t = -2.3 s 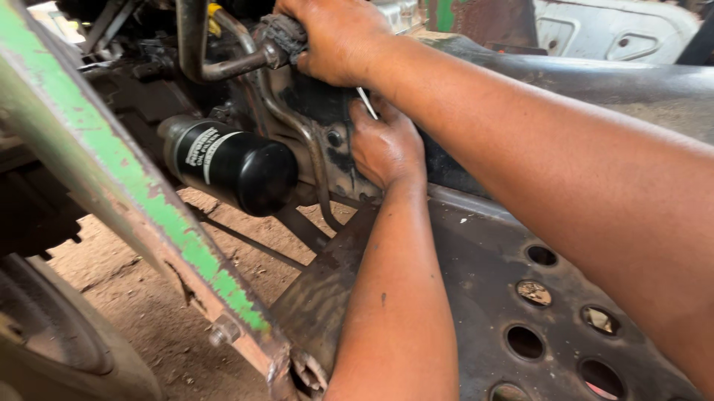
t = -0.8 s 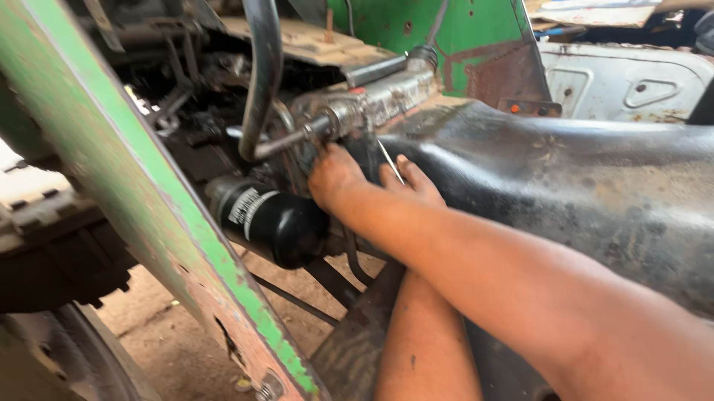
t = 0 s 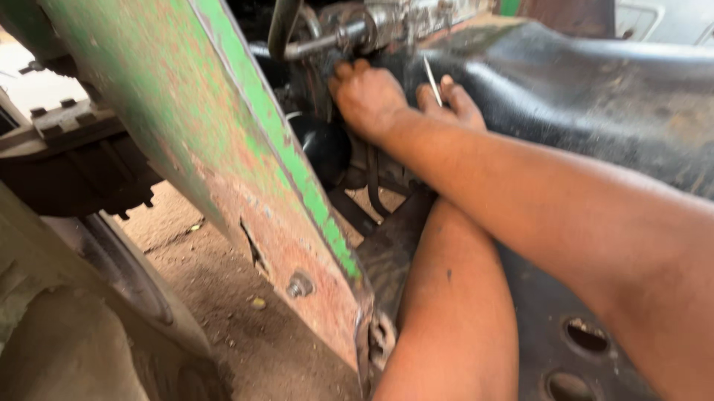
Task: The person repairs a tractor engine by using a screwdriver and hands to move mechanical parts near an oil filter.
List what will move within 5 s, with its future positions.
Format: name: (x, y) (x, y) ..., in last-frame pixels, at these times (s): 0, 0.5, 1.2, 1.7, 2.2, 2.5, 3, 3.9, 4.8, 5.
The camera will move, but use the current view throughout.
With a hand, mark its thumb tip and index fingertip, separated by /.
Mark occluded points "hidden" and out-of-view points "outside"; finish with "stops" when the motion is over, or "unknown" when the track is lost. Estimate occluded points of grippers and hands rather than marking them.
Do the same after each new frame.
dark gray rag: (337, 67) (344, 75) (347, 79) (340, 65) (356, 80) (354, 81) (349, 85) (344, 71) (344, 139) (339, 148)
left hand: (452, 74)/(436, 88) (445, 71)/(423, 77) (448, 76)/(430, 83) (450, 74)/(436, 85) (447, 73)/(437, 84) (455, 90)/(452, 102) (449, 73)/(441, 84) (451, 78)/(441, 88) (454, 76)/(452, 94) (453, 78)/(452, 97)
right hand: (345, 94)/(338, 86) (346, 114)/(352, 105) (356, 103)/(357, 103) (350, 92)/(343, 79) (363, 116)/(370, 113) (352, 102)/(354, 90) (345, 115)/(368, 105) (350, 102)/(353, 92) (354, 127)/(362, 113) (367, 155)/(366, 146)

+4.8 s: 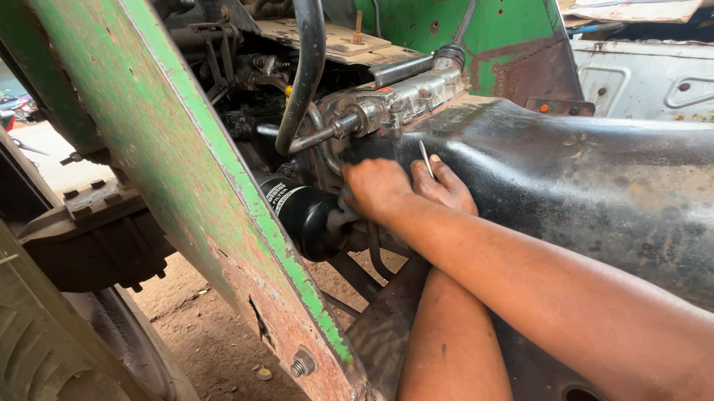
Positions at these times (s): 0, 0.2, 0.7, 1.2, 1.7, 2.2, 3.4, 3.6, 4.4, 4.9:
dark gray rag: (343, 209) (339, 218) (329, 240) (359, 203) (353, 192) (391, 187) hidden hidden (341, 167) (368, 142)
right hand: (351, 199)/(358, 186) (364, 222)/(363, 213) (345, 252)/(348, 245) (368, 236)/(366, 225) (361, 218)/(363, 212) (444, 158)/(438, 168) (441, 160)/(435, 178) (444, 160)/(437, 176) (350, 182)/(349, 161) (345, 239)/(338, 231)

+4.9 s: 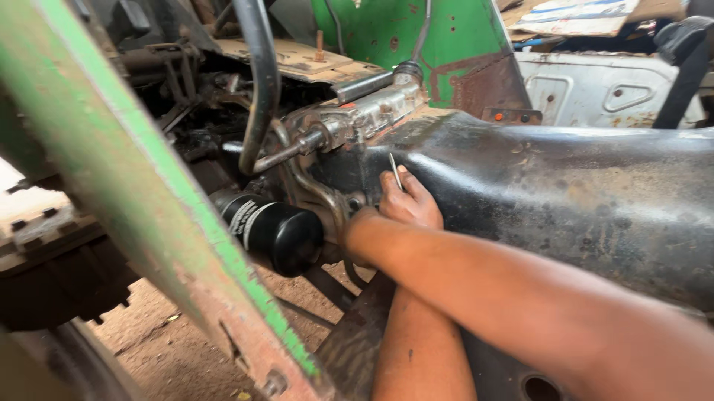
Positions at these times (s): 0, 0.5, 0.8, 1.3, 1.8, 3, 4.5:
green-handled screwdriver: (398, 182) (389, 189) (383, 193) (370, 192) (357, 184) (321, 122) outside
dark gray rag: (332, 162) (362, 132) (420, 147) (382, 163) (369, 159) (394, 193) (360, 106)
left hand: (403, 172)/(405, 185) (389, 172)/(398, 183) (379, 172)/(392, 183) (368, 166)/(380, 171) (368, 170)/(353, 153) (398, 173)/(390, 164) (348, 95)/(333, 104)
right hand: (316, 254)/(309, 246) (364, 135)/(359, 122) (412, 141)/(426, 129) (380, 141)/(377, 123) (400, 159)/(400, 162) (318, 132)/(321, 136) (394, 92)/(392, 87)

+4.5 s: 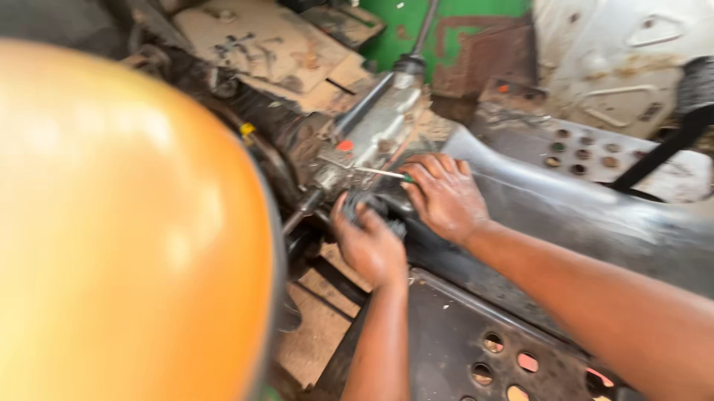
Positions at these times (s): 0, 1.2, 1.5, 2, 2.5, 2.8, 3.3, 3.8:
green-handled screwdriver: (404, 177) (411, 148) (416, 138) (432, 132) (400, 135) (395, 150) (369, 151) (369, 151)
dark gray rag: (368, 209) hidden hidden hidden hidden hidden (378, 102) (332, 104)
left hand: (358, 204)/(343, 195) (400, 158)/(381, 129) (411, 128)/(393, 102) (398, 163)/(367, 144) (383, 171)/(370, 141) (378, 178)/(368, 150) (405, 126)/(384, 121) (341, 171)/(338, 160)
right hand: (403, 187)/(402, 171) (418, 180)/(417, 158) (421, 175)/(422, 156) (434, 166)/(438, 144) (400, 168)/(413, 150) (403, 169)/(408, 159) (384, 112)/(379, 95) (319, 115)/(324, 84)

